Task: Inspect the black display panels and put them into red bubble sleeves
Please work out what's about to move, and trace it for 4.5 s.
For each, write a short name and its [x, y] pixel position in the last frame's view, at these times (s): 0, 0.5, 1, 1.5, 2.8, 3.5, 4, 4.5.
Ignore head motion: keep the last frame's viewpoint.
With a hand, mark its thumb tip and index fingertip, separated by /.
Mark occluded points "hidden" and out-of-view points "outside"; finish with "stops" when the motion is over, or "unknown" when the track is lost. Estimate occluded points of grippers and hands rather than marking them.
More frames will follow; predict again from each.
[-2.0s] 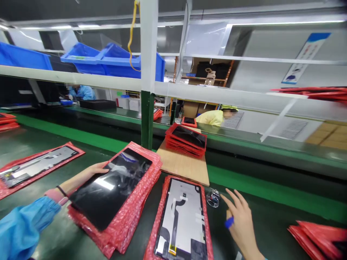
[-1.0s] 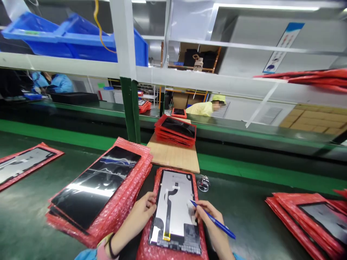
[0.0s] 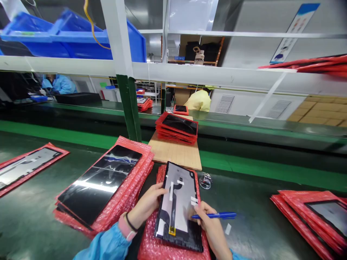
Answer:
blue pen: [215, 216] [248, 208] [248, 195] [234, 187] [245, 181] [249, 174] [253, 191] hidden
black display panel: [179, 205] [182, 184] [187, 163] [181, 158] [190, 163] [208, 164] [219, 161] [199, 155]
left hand: [169, 191]/[170, 185] [177, 178]/[176, 163] [178, 153]/[174, 139] [170, 146]/[167, 134] [177, 151]/[178, 136] [191, 167]/[208, 162] [182, 151]/[185, 156] [161, 136]/[162, 135]
right hand: [195, 203]/[201, 219] [231, 189]/[222, 186] [219, 176]/[216, 168] [209, 166]/[203, 161] [216, 166]/[213, 168] [241, 161]/[222, 162] [231, 179]/[226, 166] unknown

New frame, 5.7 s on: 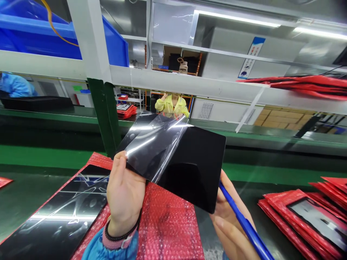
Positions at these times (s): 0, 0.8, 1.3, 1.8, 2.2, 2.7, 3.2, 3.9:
blue pen: [244, 222] [258, 236] [254, 240] [269, 243] [252, 231] [230, 232] [234, 223] [231, 221]
black display panel: [173, 159] [174, 177] [172, 180] [165, 186] [172, 200] [175, 205] stops
right hand: [221, 212]/[220, 168] [223, 212]/[211, 186] [213, 212]/[210, 197] [226, 211]/[216, 216] [216, 207]/[209, 201] [197, 219]/[203, 178] [196, 214]/[231, 188] [195, 225]/[207, 208]

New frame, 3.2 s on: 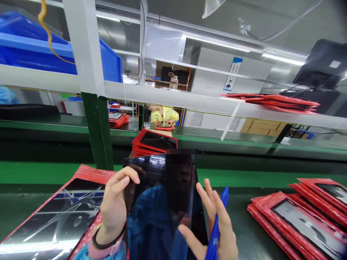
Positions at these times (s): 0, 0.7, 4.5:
black display panel: [164, 213] [165, 213] [195, 215]
left hand: [130, 176]/[137, 184] [133, 181]/[141, 187] outside/[192, 190]
right hand: [185, 222]/[214, 193] [184, 233]/[193, 212] unknown

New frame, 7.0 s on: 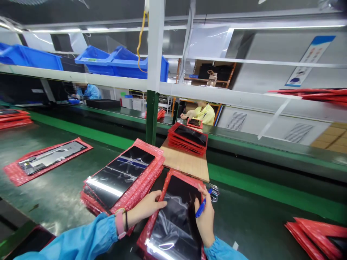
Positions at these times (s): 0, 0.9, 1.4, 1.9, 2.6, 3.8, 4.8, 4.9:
blue pen: [203, 205] [217, 208] [221, 204] [221, 202] [225, 228] [222, 231] [267, 201] [263, 197]
black display panel: [176, 220] [120, 174] [120, 180] [117, 182] [123, 173] stops
red bubble sleeve: [173, 222] [126, 179] [127, 186] [125, 187] [137, 168] stops
black display panel: hidden [183, 213] [183, 213] [183, 213] [183, 213] [185, 211] [202, 168] [200, 165]
left hand: [169, 203]/[163, 203] [120, 158]/[125, 155] [122, 154]/[124, 156] [124, 157]/[119, 150] [166, 211]/[167, 200] [176, 197]/[175, 193] [192, 158]/[187, 143] [189, 155]/[184, 140]
right hand: [197, 197]/[198, 191] [212, 202]/[213, 190] [215, 198]/[216, 185] [213, 199]/[214, 185] [219, 210]/[205, 212] [202, 212]/[204, 226] [248, 177]/[238, 165] [240, 173]/[233, 163]

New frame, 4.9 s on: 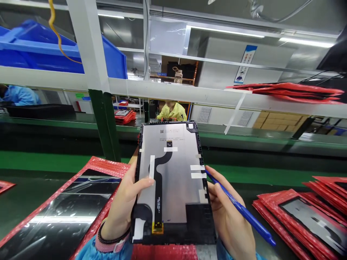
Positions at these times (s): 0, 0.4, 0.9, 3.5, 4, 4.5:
blue pen: [240, 208] [231, 211] [221, 215] hidden [207, 214] [197, 216]
black display panel: [172, 182] [168, 178] [167, 175] [199, 176] [164, 167] [158, 162]
left hand: [156, 174]/[150, 152] [152, 173]/[148, 150] [152, 173]/[148, 150] [157, 162]/[155, 169] [115, 160]/[117, 156] [114, 159]/[116, 156]
right hand: [215, 182]/[207, 168] [200, 187]/[196, 174] [197, 186]/[192, 175] unknown

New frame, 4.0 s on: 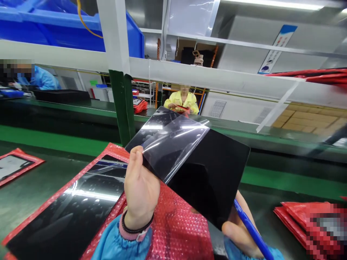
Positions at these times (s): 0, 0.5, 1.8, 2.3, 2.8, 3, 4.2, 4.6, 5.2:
blue pen: [252, 230] [241, 230] [281, 242] [278, 236] [256, 245] [252, 243] hidden [295, 209] [279, 201]
black display panel: [192, 165] [184, 158] [181, 174] [185, 187] [189, 198] [189, 198] [232, 213] [225, 208] [221, 205]
left hand: [137, 151]/[140, 147] [136, 150]/[138, 147] [135, 148]/[137, 152] [145, 151]/[146, 157] [151, 159]/[158, 167] [153, 163]/[159, 168] [186, 201]/[157, 161] [203, 214]/[161, 163] [205, 214]/[203, 179]
right hand: [228, 219]/[214, 176] [210, 220]/[207, 172] [232, 200]/[224, 202] [230, 202]/[217, 202] [207, 215]/[201, 201] [205, 218]/[202, 189] unknown

